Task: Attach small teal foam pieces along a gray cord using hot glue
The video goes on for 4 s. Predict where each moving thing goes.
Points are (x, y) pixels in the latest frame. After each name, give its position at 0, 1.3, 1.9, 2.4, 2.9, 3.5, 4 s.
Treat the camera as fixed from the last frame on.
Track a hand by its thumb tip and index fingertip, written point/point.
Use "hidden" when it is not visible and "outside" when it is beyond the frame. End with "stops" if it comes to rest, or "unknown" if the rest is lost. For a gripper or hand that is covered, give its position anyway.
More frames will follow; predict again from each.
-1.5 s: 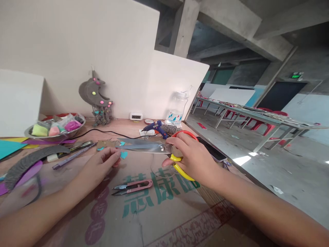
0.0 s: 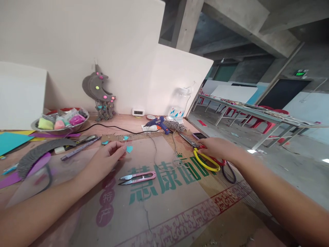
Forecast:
small teal foam piece: (130, 149) (130, 149) (134, 155) (134, 153) (128, 147) (130, 150) (131, 152)
gray cord: (143, 169) (136, 143) (141, 157) (141, 157) (135, 153) (136, 156) (137, 158)
left hand: (128, 146)/(123, 155) (127, 147)/(126, 154) (131, 153)/(131, 160) (129, 150)/(129, 156) (124, 145)/(125, 150) (126, 148)/(127, 153) (127, 150)/(128, 155)
right hand: (198, 149)/(197, 144) (142, 140)/(144, 140) (139, 141)/(136, 138) (138, 146)/(138, 147) (136, 152)/(138, 152) (135, 151)/(139, 151) (133, 150)/(135, 152)

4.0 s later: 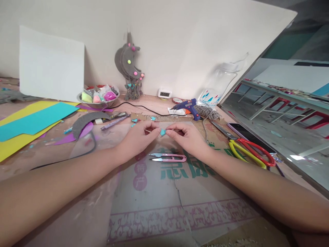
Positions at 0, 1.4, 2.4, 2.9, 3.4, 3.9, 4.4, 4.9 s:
left hand: (161, 130)/(160, 135) (162, 132)/(166, 136) (162, 129)/(163, 128) (163, 134)/(163, 139) (163, 131)/(160, 139) (163, 134)/(159, 139) (154, 120)/(152, 130) (163, 134)/(160, 139)

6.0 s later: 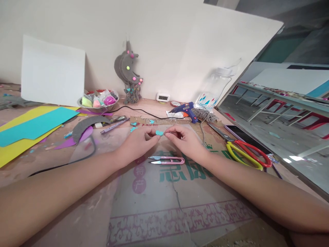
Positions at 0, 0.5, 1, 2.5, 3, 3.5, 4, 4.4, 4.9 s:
left hand: (160, 136)/(158, 143) (162, 137)/(157, 145) (161, 134)/(161, 138) (160, 132)/(158, 141) (158, 131)/(157, 138) (158, 133)/(157, 142) (159, 135)/(158, 144) (156, 130)/(156, 136) (157, 128)/(155, 135)
right hand: (166, 134)/(165, 135) (164, 136)/(163, 139) (165, 135)/(164, 139) (166, 133)/(164, 137) (177, 127)/(170, 130) (173, 125)/(171, 133) (167, 133)/(166, 134) (176, 125)/(175, 132) (166, 158)/(158, 158)

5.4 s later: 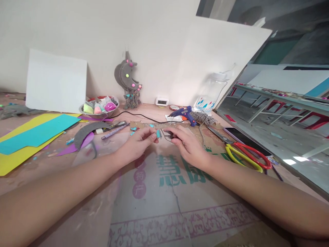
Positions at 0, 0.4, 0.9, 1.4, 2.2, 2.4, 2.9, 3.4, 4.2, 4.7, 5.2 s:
gray cord: (168, 143) (168, 144) (167, 145) (167, 146) (166, 134) (165, 136) stops
right hand: (173, 139)/(164, 131) (170, 142)/(162, 134) (169, 142)/(161, 135) (169, 143)/(162, 137) (170, 138)/(162, 141) (169, 137)/(162, 141) (167, 139)/(162, 143) stops

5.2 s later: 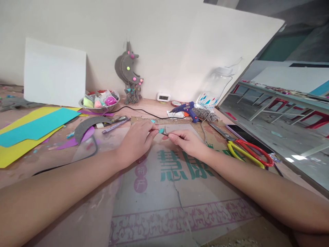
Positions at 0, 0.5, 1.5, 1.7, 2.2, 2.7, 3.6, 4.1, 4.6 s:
pink thread snips: (172, 137) (173, 136) (162, 162) stops
small teal foam piece: (161, 130) (160, 128) (162, 130) (165, 134) (165, 137) (164, 136) (162, 134) (164, 134) (161, 131)
gray cord: (166, 134) (165, 133) (166, 135) (167, 131) (167, 135) (165, 134) (167, 139) (169, 139) (176, 133)
left hand: (157, 131)/(156, 134) (155, 130)/(156, 132) (158, 131)/(161, 136) (161, 135)/(161, 141) (163, 139)/(162, 143) (161, 137)/(161, 142) (160, 134)/(161, 138) (164, 135)/(163, 141) (161, 132)/(159, 136)
right hand: (168, 135)/(163, 140) (168, 136)/(163, 140) (166, 136)/(163, 135) (166, 136)/(165, 136) (167, 135)/(167, 139) (167, 136)/(166, 137) (168, 137)/(162, 128) (167, 134)/(166, 138) (201, 106)/(200, 102)

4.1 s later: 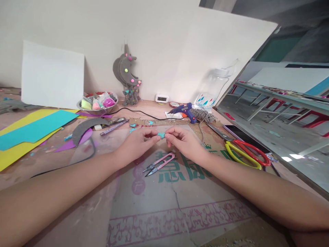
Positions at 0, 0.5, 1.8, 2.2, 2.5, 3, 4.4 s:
blue hot glue gun: (182, 109) (182, 109) (186, 130) (184, 131) stops
small teal foam piece: (161, 135) (158, 132) (154, 127) (152, 124) stops
gray cord: (167, 140) (173, 134) (164, 133) (162, 131) stops
left hand: (162, 136)/(161, 142) (159, 133)/(157, 138) (153, 129)/(151, 134) stops
right hand: (165, 136)/(164, 139) (198, 107)/(197, 103) (177, 136)/(178, 134) (175, 137)/(179, 135) (174, 136)/(177, 134) (173, 137)/(176, 134) (174, 135)/(176, 132)

